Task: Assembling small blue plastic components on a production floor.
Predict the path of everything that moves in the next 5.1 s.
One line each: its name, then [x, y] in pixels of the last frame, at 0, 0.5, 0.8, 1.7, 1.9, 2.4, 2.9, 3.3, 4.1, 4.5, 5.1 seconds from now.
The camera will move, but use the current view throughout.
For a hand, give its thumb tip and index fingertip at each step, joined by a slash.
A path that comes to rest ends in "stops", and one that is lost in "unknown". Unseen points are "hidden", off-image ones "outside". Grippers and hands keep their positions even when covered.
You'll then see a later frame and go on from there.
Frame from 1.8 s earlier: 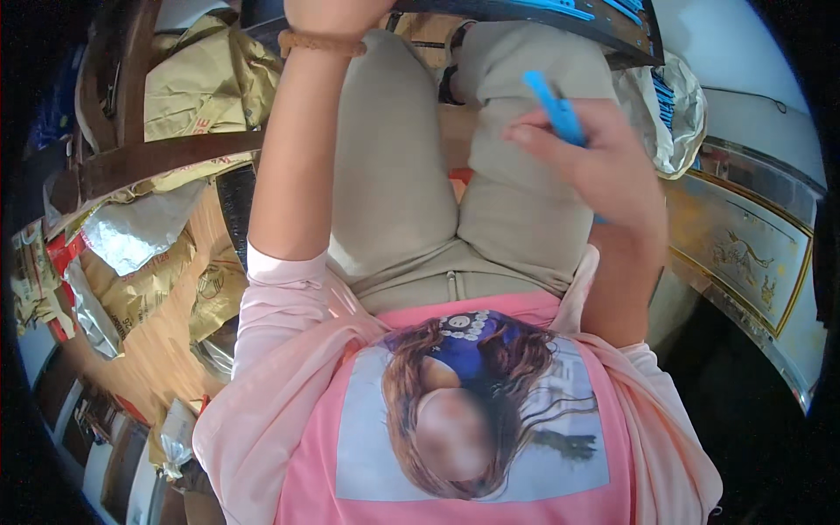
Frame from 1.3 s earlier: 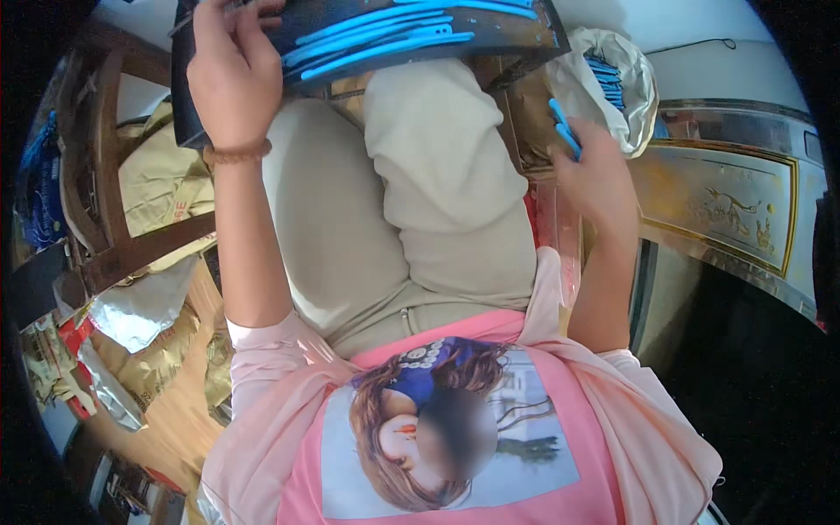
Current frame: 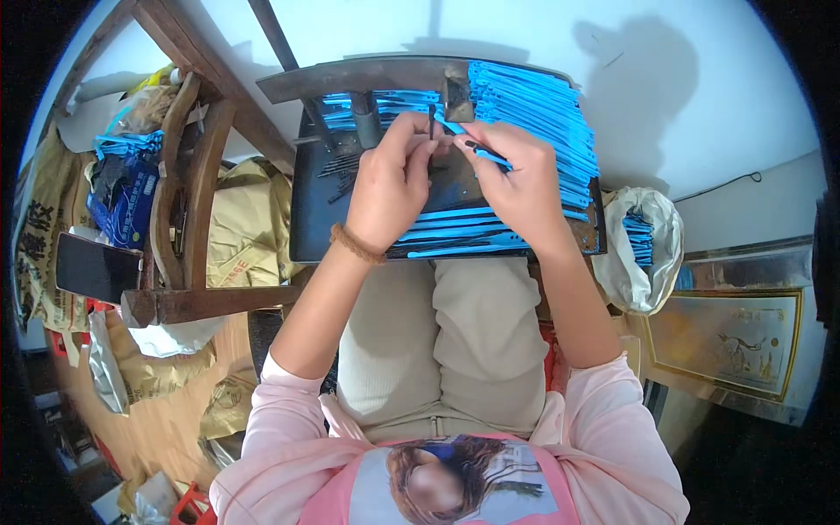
small bunch of blue and black plastic strips: [480, 148] [499, 149] [495, 148] [490, 152] [491, 157] [483, 177] [583, 182] [547, 196] [524, 192] [522, 188] [506, 189]
blue plastic strip: hidden hidden hidden hidden hidden hidden [522, 202] [522, 202] [518, 203] [518, 202] [474, 145]
left hand: [430, 142]/[431, 136] [434, 146]/[442, 133] [434, 145]/[440, 133] [431, 143]/[436, 132] [429, 145]/[433, 135] [449, 210]/[449, 197] [394, 187]/[401, 174] [406, 185]/[411, 170] [404, 172]/[415, 160] [418, 147]/[424, 134] [424, 147]/[423, 136]
right hand: [468, 152]/[461, 123] [482, 152]/[469, 121] [482, 153]/[469, 124] [480, 155]/[467, 126] [478, 159]/[467, 129] [451, 183]/[471, 176] [554, 173]/[566, 155] [536, 201]/[537, 180] [531, 196]/[530, 187] [529, 194]/[528, 182] [494, 180]/[477, 144]

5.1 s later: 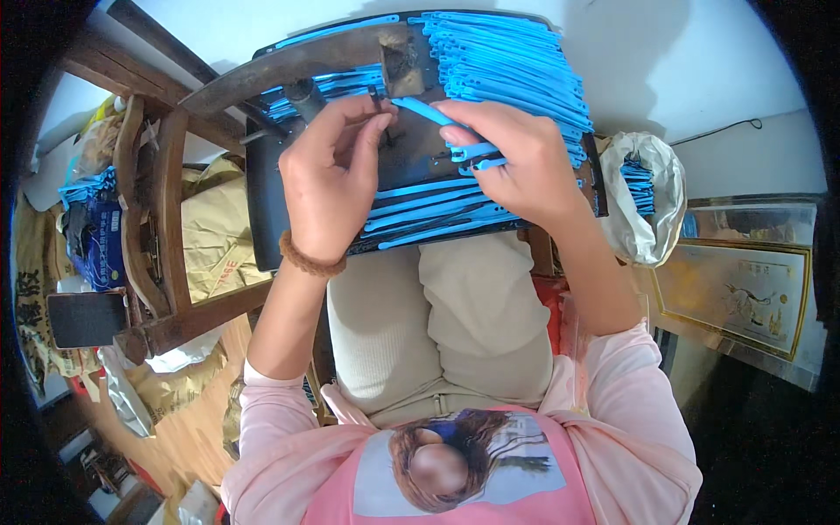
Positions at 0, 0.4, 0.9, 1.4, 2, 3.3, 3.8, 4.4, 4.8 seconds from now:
small bunch of blue and black plastic strips: [480, 156] [482, 145] [485, 139] [487, 133] [487, 129] [471, 176] [640, 209] [556, 176] [554, 178]
thin black plastic pin: [379, 109] [379, 102] [387, 93] [389, 88] [389, 88] hidden hidden hidden hidden
blue plastic strip: [430, 113] [428, 105] [427, 103] [428, 100] [426, 100] [436, 149] hidden hidden hidden
left hand: [379, 121]/[376, 109] [378, 114]/[378, 102] [386, 111]/[386, 100] [387, 109]/[390, 96] [388, 110]/[388, 99] [397, 172]/[415, 155] [345, 157]/[349, 133] [363, 161]/[370, 139] [350, 151]/[361, 132]
right hand: [467, 146]/[438, 108] [458, 132]/[434, 100] [460, 135]/[434, 100] [453, 131]/[438, 98] [462, 130]/[438, 94] [439, 166]/[453, 157] [591, 166]/[588, 159] [545, 186]/[546, 162] [551, 189]/[556, 169]

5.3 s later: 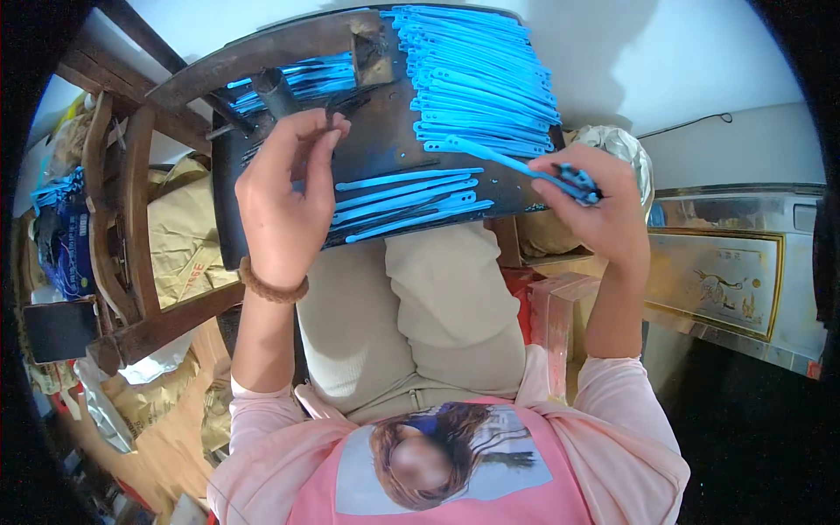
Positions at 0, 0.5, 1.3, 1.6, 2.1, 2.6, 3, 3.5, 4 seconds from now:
small bunch of blue and black plastic strips: [575, 182] [600, 152] [428, 126] [430, 122] [440, 119] [436, 117] [434, 112] [413, 146] [579, 218]
thin black plastic pin: [329, 121] [331, 119] [347, 90] [349, 89] [360, 83] [361, 82] [359, 79] hidden hidden
blue plastic strip: [505, 161] [507, 161] [379, 93] [384, 92] [394, 87] [393, 86] [393, 85] [378, 116] hidden
left hand: [325, 137]/[325, 122] [330, 135]/[330, 121] [343, 112]/[345, 97] [342, 110]/[347, 94] [354, 105]/[359, 89] [357, 102]/[360, 84] [354, 99]/[357, 85] [344, 143]/[352, 127] [339, 173]/[338, 162]
right hand: [538, 188]/[541, 168] [519, 177]/[530, 153] [406, 127]/[388, 91] [418, 117]/[401, 86] [428, 120]/[410, 77] [427, 118]/[404, 76] [421, 116]/[405, 75] [371, 148]/[365, 100] [502, 166]/[511, 169]

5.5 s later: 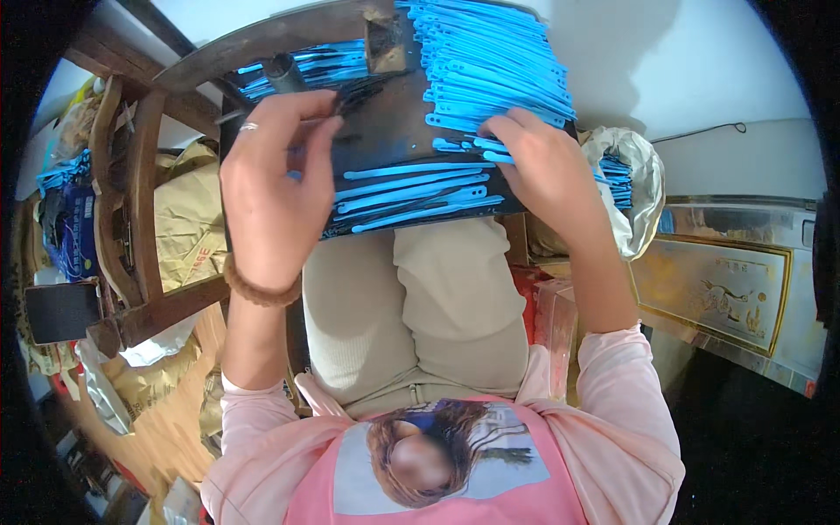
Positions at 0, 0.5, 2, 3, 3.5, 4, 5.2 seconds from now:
small bunch of blue and black plastic strips: [493, 150] [505, 152] [482, 133] [440, 220] [449, 202] [462, 210] [463, 194]
thin black plastic pin: [336, 109] [358, 95] [369, 74] hidden hidden hidden hidden
blue plastic strip: [459, 147] [467, 145] [422, 86] hidden hidden hidden hidden
left hand: [325, 121]/[328, 101] [354, 115]/[354, 96] [364, 90]/[366, 77] outside unknown
right hand: [505, 155]/[498, 138] [506, 159]/[490, 123] [468, 132]/[428, 79] [434, 207]/[410, 195] [425, 188]/[415, 171] [427, 179]/[437, 162] [431, 163]/[441, 151]

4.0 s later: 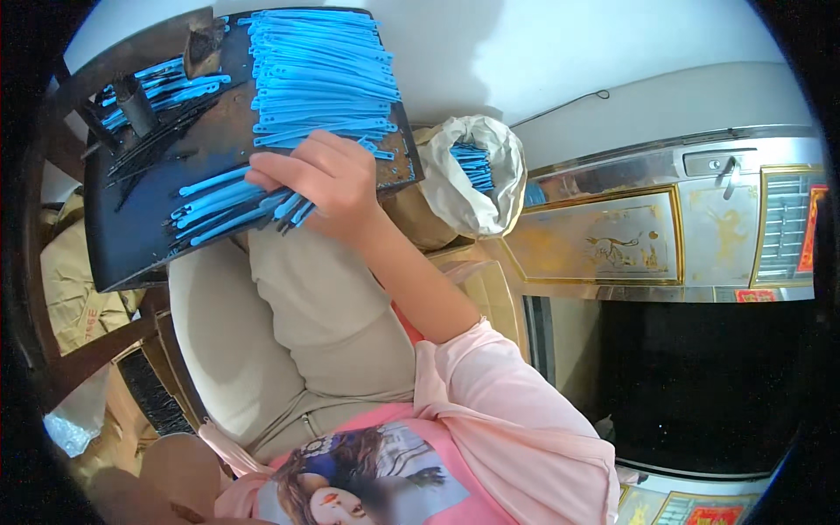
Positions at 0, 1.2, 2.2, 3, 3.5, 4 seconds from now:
small bunch of blue and black plastic strips: [291, 203] [292, 188] [298, 182] [306, 189] [376, 141] [332, 125]
right hand: [256, 181]/[260, 159] [259, 164]/[265, 149] [268, 156]/[268, 140] [268, 161]/[279, 144] [331, 126]/[342, 109] [311, 142]/[327, 112]

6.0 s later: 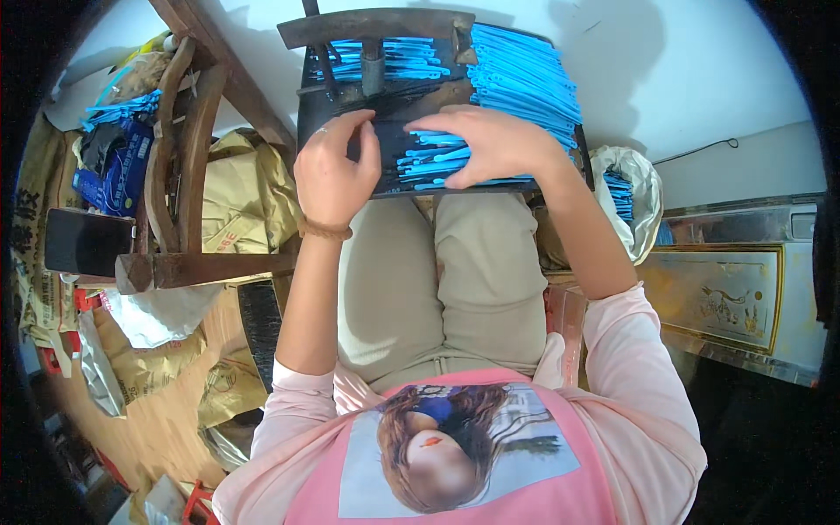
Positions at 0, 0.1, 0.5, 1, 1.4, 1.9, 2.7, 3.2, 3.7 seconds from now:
bundle of assembled blue and black strips: [446, 157] [447, 158] [440, 152] [437, 159] [446, 152] [471, 108] [537, 102] [612, 204] [600, 194]
left hand: [365, 126]/[368, 113] [365, 126]/[368, 113] [364, 124]/[366, 112] [359, 124]/[362, 114] [351, 122]/[355, 109] [337, 121]/[340, 103] [318, 114]/[317, 101] [305, 114]/[303, 99] [287, 137]/[284, 119]
right hand: [451, 185]/[410, 130] [452, 181]/[408, 127] [449, 173]/[402, 123] [438, 177]/[401, 139] [435, 165]/[410, 136] [421, 116]/[461, 79] [527, 87]/[545, 93] [626, 182]/[623, 188] [612, 190]/[612, 190]

